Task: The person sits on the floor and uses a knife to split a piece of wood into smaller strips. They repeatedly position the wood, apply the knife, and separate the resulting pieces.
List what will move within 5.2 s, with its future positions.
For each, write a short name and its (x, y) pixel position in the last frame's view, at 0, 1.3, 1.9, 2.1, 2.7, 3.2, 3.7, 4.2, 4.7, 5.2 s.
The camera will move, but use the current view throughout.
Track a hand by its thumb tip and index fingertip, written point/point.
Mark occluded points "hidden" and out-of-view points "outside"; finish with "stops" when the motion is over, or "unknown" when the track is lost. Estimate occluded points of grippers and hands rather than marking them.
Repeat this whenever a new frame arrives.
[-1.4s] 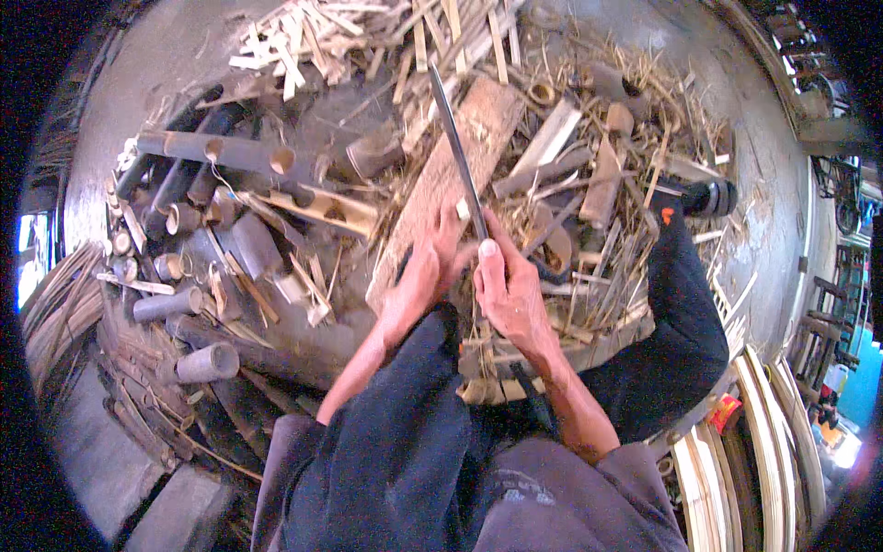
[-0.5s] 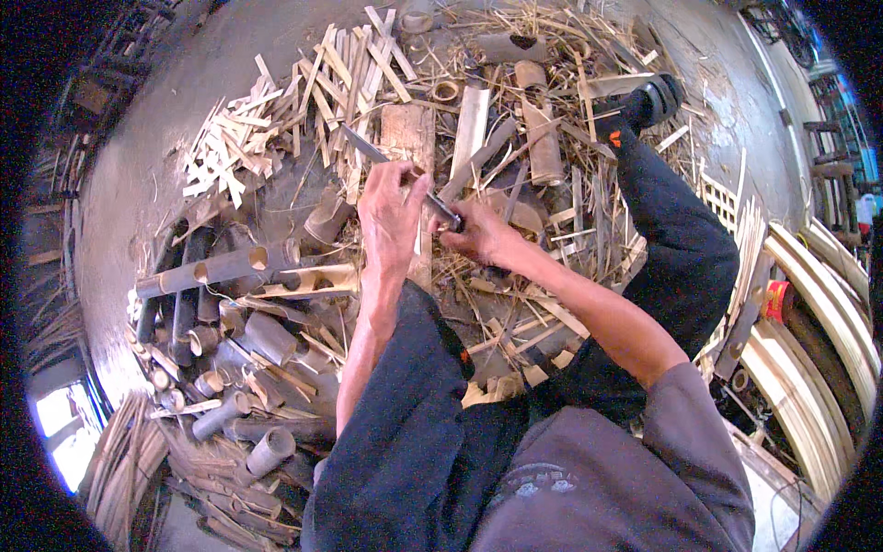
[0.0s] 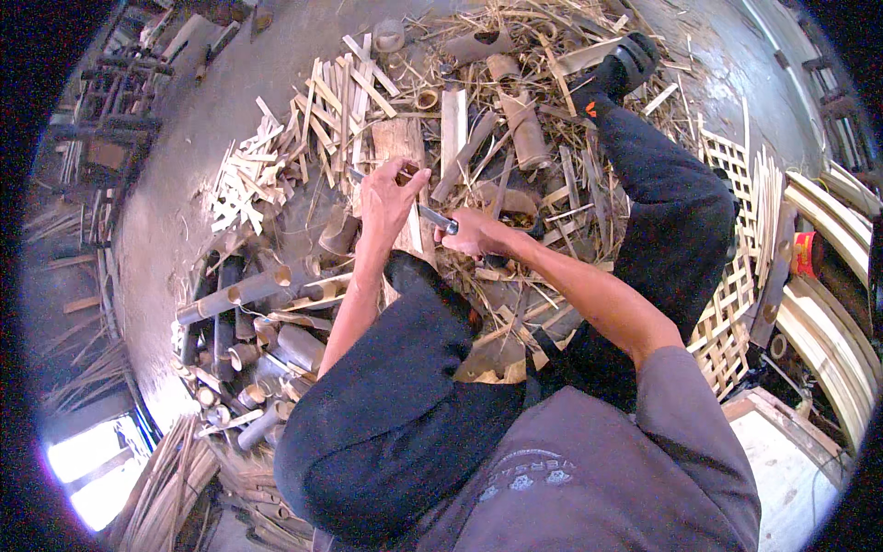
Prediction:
long machete knife: (421, 210) (417, 259) (426, 243) (403, 265) (420, 269) (424, 270) (440, 250) (386, 282) (387, 283) (409, 211)
thin pale bamboo strip: (410, 186) (397, 229) (350, 265) (368, 256) (367, 254) (362, 263) (354, 255) (373, 260) (382, 252) (389, 267)
thin pale bamboo strip: hidden (384, 271) (315, 256) (326, 259) (326, 259) (325, 263) (326, 277) stops
left hand: (422, 172)/(412, 173) (384, 197)/(375, 199) (324, 264)/(327, 266) (334, 269)/(349, 276) (333, 269)/(353, 280) (336, 269)/(348, 275) (379, 238)/(351, 238) (384, 280)/(387, 263) (400, 295)/(402, 291) (402, 298)/(401, 278)
right hand: (446, 242)/(443, 239) (467, 271)/(470, 264) (481, 287)/(469, 253) (447, 301)/(445, 281) (442, 289)/(458, 289) (452, 291)/(471, 294) (465, 279)/(478, 280) (452, 264)/(452, 249) (456, 261)/(457, 243) (471, 222)/(474, 202)

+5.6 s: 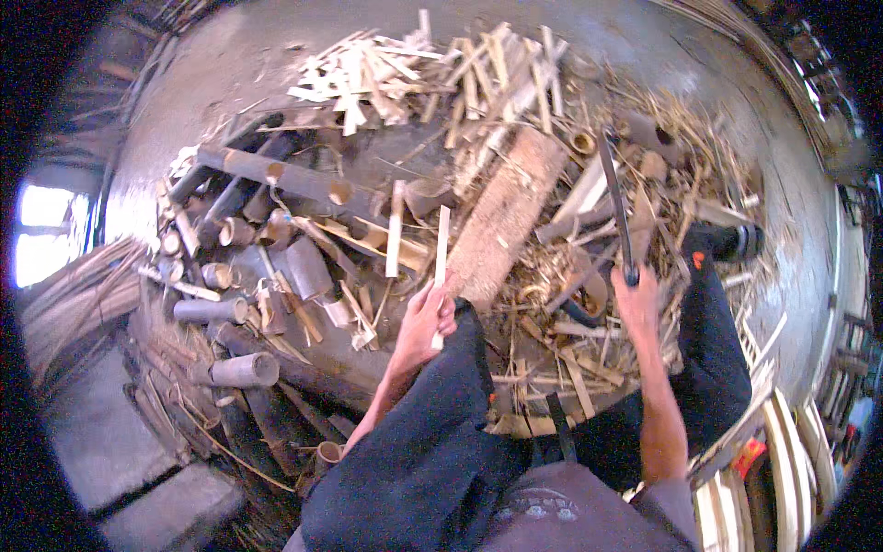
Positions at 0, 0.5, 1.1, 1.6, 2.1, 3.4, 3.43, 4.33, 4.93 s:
long machete knife: (618, 207) (567, 262) (543, 267) (451, 265) (515, 236) (516, 240) (516, 241) (519, 213) (527, 194)
thin pale bamboo strip: (395, 229) (395, 229) (411, 225) (457, 242) (472, 232) (502, 257) (503, 257) (517, 258) (530, 252)
left hand: (442, 286)/(453, 278) (389, 187)/(367, 177) (419, 229)/(414, 219) (429, 237)/(436, 243) (478, 227)/(474, 216) (499, 258)/(514, 267) (500, 258)/(514, 267) (509, 243)/(517, 260) (519, 240)/(524, 256)
right hand: (615, 270)/(626, 271) (575, 320)/(580, 324) (548, 323)/(557, 324) (479, 322)/(496, 324) (521, 311)/(524, 306) (541, 291)/(523, 329) (541, 290)/(523, 328) (535, 295)/(531, 272) (541, 286)/(543, 258)

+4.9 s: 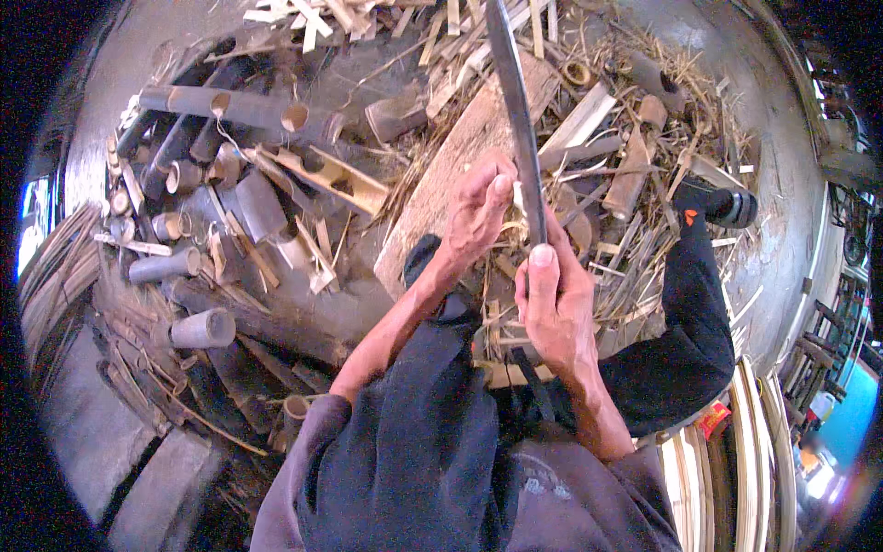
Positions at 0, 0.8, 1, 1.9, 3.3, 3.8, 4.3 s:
long machete knife: (520, 127) (504, 137) (494, 148) (511, 209) (476, 177) (460, 166) (494, 239)
thin pale bamboo strip: (517, 195) (518, 204) (516, 212) (492, 229) (502, 237) (484, 204) (415, 197)
thin pale bamboo strip: hidden hidden hidden hidden (490, 233) (475, 205) (477, 149)
left hand: (503, 179)/(507, 197) (508, 191)/(515, 203) (509, 195)/(517, 206) (530, 305)/(557, 280) (544, 308)/(569, 280) (551, 252)/(551, 225) (362, 197)/(361, 187)
right hand: (531, 238)/(532, 203) (525, 231)/(516, 221) (526, 234)/(526, 219) (521, 309)/(521, 290) (495, 237)/(509, 247) (482, 235)/(495, 235) (495, 268)/(499, 264)

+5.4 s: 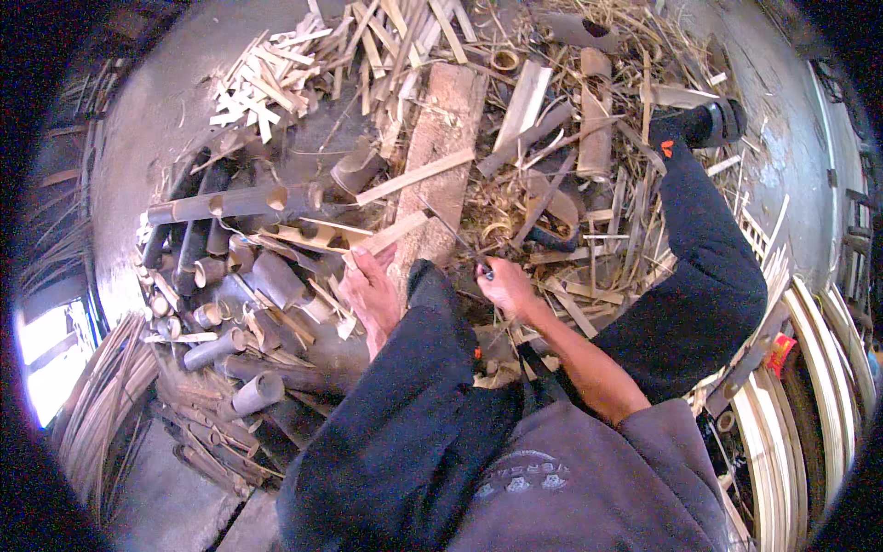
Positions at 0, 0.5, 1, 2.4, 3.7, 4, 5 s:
long machete knife: (459, 239) (457, 231) (466, 239) (452, 230) (449, 228) (459, 254) (459, 178)
thin pale bamboo strip: (388, 236) (220, 82) hidden hidden hidden hidden hidden
thin pale bamboo strip: (415, 177) (415, 177) (395, 163) (402, 252) hidden hidden hidden
wide bamboo slat with dark bark: (526, 139) (526, 139) (526, 139) (526, 139) (526, 139) (513, 131) (402, 213)
left hand: (346, 254)/(364, 248) (264, 147)/(267, 139) (384, 207)/(382, 202) (397, 265)/(384, 278) (525, 175)/(518, 160) (499, 160)/(492, 140) (399, 232)/(416, 224)
right hand: (477, 274)/(483, 272) (483, 278)/(486, 274) (494, 286)/(496, 280) (488, 274)/(496, 263) (477, 280)/(486, 276) (471, 284)/(479, 278) (509, 229)/(508, 206)

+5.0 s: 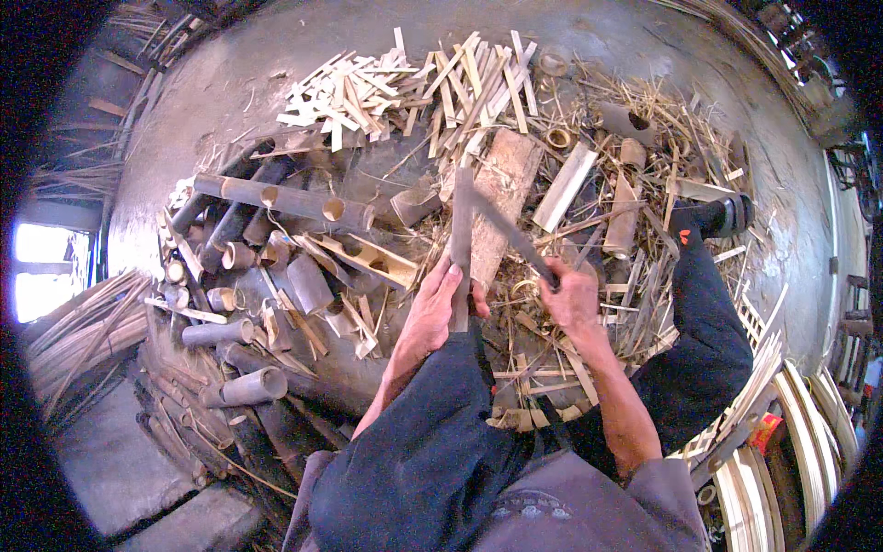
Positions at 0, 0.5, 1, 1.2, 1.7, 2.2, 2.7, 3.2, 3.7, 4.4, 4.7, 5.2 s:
long machete knife: (508, 232) (553, 169) (509, 190) (490, 194) (484, 221) (604, 196) (583, 174) (480, 244) (429, 277) (555, 170) (451, 226) (422, 272)
wide bamboo slat with dark bark: (461, 248) (455, 274) (466, 264) (482, 283) (440, 239) (438, 296) (449, 294) (443, 263) (450, 256) (443, 292) (450, 303) (450, 254)
left hand: (456, 264)/(469, 261) (452, 305)/(467, 292) (454, 314)/(458, 282) (462, 317)/(477, 302) (442, 246)/(453, 244) (430, 316)/(443, 295) (449, 333)/(450, 302) (448, 283)/(445, 278) (459, 294)/(463, 295) (446, 327)/(449, 327) (449, 288)/(463, 301) (458, 274)/(463, 270)
right hand: (542, 283)/(544, 264) (557, 229)/(562, 228) (547, 241)/(550, 236) (547, 226)/(546, 212) (514, 268)/(516, 255) (579, 232)/(580, 239) (585, 221)/(590, 223) (528, 286)/(534, 271) (501, 281)/(500, 272) (553, 223)/(557, 218) (507, 256)/(508, 240) (495, 288)/(496, 270)

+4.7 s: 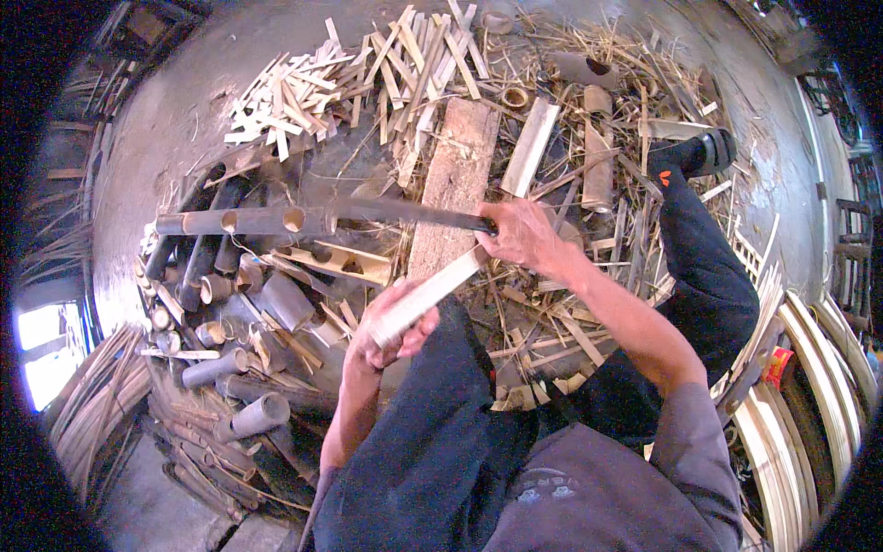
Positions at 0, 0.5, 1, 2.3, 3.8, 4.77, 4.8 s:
long machete knife: (414, 213) (393, 267) (394, 252) (488, 218) (460, 193) (440, 181) (441, 188)
wide bamboo slat with dark bark: (428, 295) (417, 243) (423, 264) (423, 216) (463, 223) (457, 228) (461, 235)
left hand: (423, 281)/(440, 292) (429, 264)/(434, 258) (438, 290)/(440, 284) (432, 217)/(423, 193) (475, 237)/(471, 216) (465, 234)/(459, 205) (464, 235)/(462, 206)
right hand: (479, 234)/(478, 216) (473, 269)/(471, 250) (482, 251)/(483, 232) (511, 287)/(507, 249) (495, 243)/(490, 278) (484, 264)/(475, 235) (487, 267)/(478, 238)

